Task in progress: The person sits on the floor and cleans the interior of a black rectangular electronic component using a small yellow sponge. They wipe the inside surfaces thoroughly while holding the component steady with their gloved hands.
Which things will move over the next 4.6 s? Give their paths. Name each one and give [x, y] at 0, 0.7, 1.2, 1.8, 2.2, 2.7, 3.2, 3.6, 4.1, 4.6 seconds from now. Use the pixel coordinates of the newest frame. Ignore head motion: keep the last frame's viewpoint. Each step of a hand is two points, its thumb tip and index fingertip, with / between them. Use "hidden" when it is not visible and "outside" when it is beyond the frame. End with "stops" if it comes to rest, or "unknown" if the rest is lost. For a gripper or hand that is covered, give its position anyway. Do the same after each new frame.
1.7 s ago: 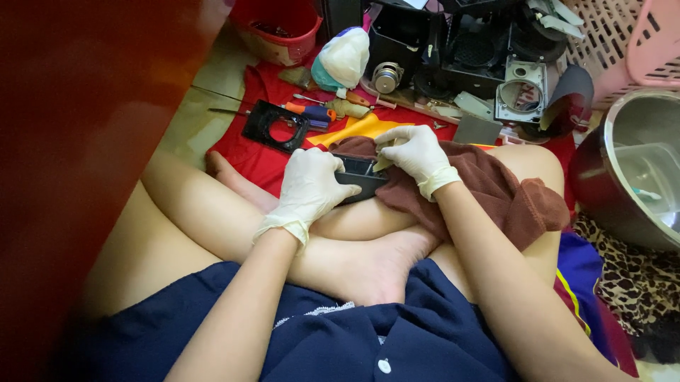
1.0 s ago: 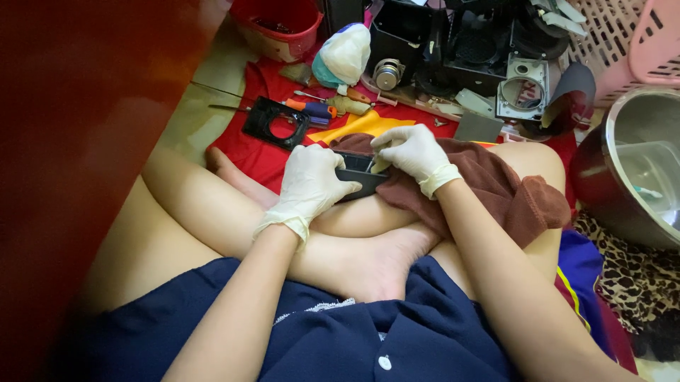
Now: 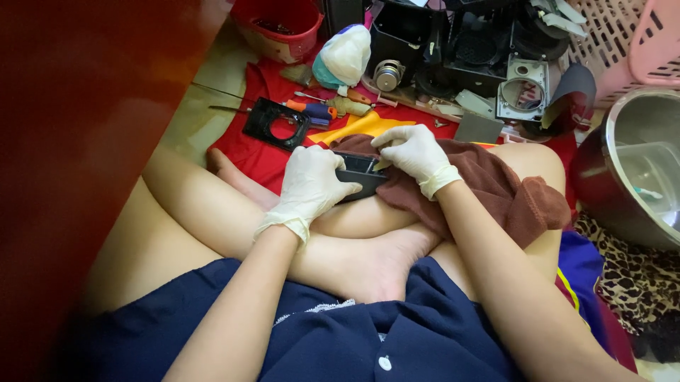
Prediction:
black rectangular plastic casing: [355, 176] [346, 173] [348, 174] [347, 163] stops
small yellow sponge: [382, 160] [395, 136] [390, 136] [377, 142] [378, 141] [375, 141] [379, 138] [383, 136] [373, 140] [369, 145]
left hand: [355, 187]/[341, 177] [355, 190]/[330, 137] [351, 200]/[328, 153] [345, 193]/[325, 142] stops
right hand: [380, 155]/[370, 141] [393, 133]/[417, 101] [388, 129]/[404, 109] [373, 144]/[371, 117] [371, 139]/[380, 103] [361, 150]/[369, 134] [362, 146]/[374, 129] [365, 144]/[377, 129] [354, 153]/[366, 134] [354, 159]/[363, 133]

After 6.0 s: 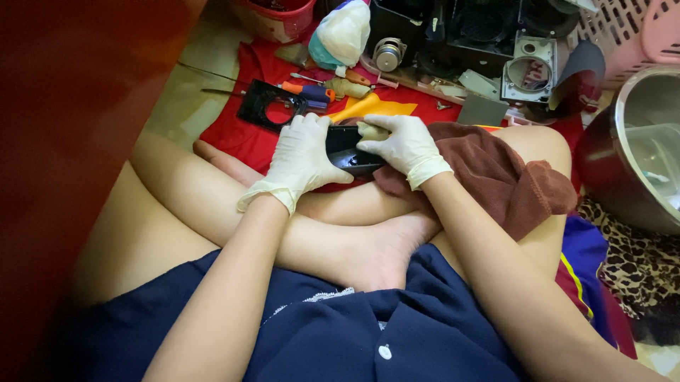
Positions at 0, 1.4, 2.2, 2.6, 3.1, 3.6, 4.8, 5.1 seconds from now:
right hand: [357, 148]/[364, 120] [364, 137]/[372, 119] [361, 141]/[369, 122] [358, 144]/[365, 121] [363, 133]/[365, 118] [367, 138]/[374, 115] [363, 140]/[370, 116] [364, 145]/[369, 117]

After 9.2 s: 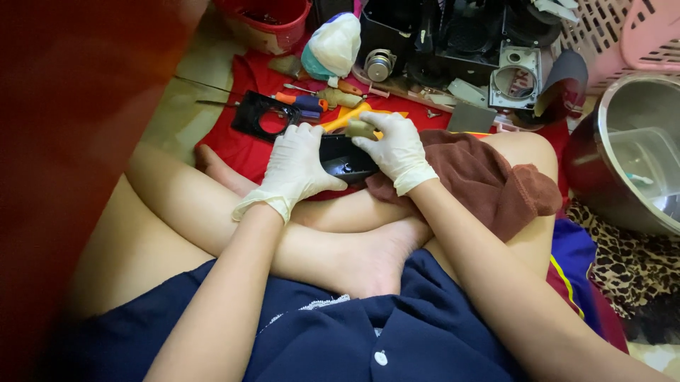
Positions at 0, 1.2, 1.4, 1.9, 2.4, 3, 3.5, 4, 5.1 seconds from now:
black rectangular plastic casing: [340, 158] [345, 140] [342, 136] [340, 133] [332, 162] [340, 173] stops
small yellow sponge: [360, 129] [375, 123] [378, 123] [374, 122] [345, 141] [351, 144] [343, 141] hidden [349, 150]
left hand: [342, 187]/[321, 138] [349, 171]/[325, 89] [357, 167]/[307, 84] [349, 140]/[314, 90] [338, 111]/[322, 118] [348, 133]/[335, 144] [349, 131]/[335, 143] [344, 133]/[331, 145] [342, 135]/[329, 147]
right hand: [351, 142]/[358, 112] [357, 133]/[362, 114] [359, 132]/[364, 115] [361, 133]/[370, 115] [335, 148]/[337, 142] [337, 158]/[339, 146] [340, 141]/[340, 145] [338, 159]/[339, 157] [339, 163]/[343, 155]

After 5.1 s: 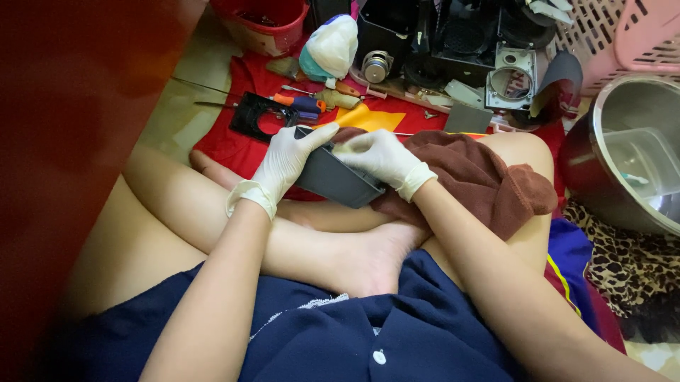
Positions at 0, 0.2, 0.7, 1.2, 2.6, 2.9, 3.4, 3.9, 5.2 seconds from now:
black rectangular plastic casing: [336, 173] [335, 173] [336, 171] [336, 171] [335, 173] [364, 152] [514, 58] [461, 58] [415, 104]
small yellow sponge: [346, 149] [359, 135] [347, 145] [347, 140] [352, 132] [377, 136] [557, 38] [499, 36] hidden
left hand: [339, 134]/[326, 146] [341, 135]/[327, 147] [345, 133]/[330, 144] [342, 130]/[328, 144] [347, 132]/[332, 143] [377, 114]/[358, 107] outside/[471, 44] [405, 43]/[392, 60] [377, 80]/[362, 67]
right hand: [336, 162]/[340, 155] [338, 146]/[343, 142] [336, 157]/[341, 148] [334, 153]/[342, 144] [339, 143]/[344, 143] [363, 152]/[369, 148] [535, 59]/[548, 46] [478, 55]/[490, 37] [440, 75]/[434, 57]

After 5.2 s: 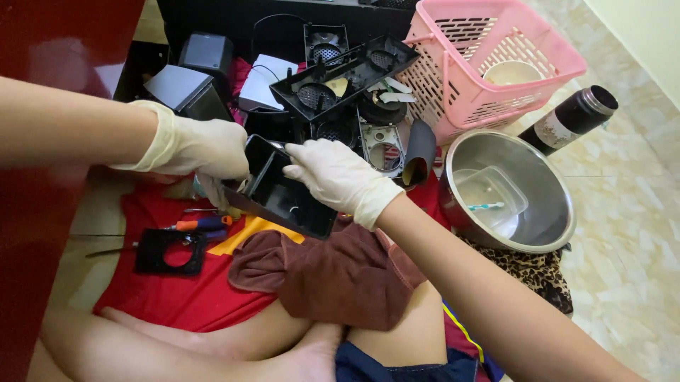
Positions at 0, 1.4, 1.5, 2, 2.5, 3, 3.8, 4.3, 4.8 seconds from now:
black rectangular plastic casing: [283, 191] [289, 201] [290, 201] [289, 209] [293, 239] [297, 261] [288, 266] stops
small yellow sponge: hidden [303, 166] [303, 165] [301, 172] [292, 208] [301, 231] [293, 238] stops
left hand: [243, 178]/[231, 168] [246, 191]/[236, 186] [245, 190]/[234, 185] [247, 205]/[233, 197] [248, 226]/[243, 221] [256, 255]/[257, 254] [256, 266]/[248, 255] [256, 264]/[243, 258] [258, 265]/[244, 259]
right hand: [291, 168]/[287, 151] [291, 186]/[294, 138] [290, 186]/[293, 138] [295, 190]/[312, 169] [290, 224]/[293, 200] [291, 243]/[293, 220] [288, 249]/[289, 225] stops

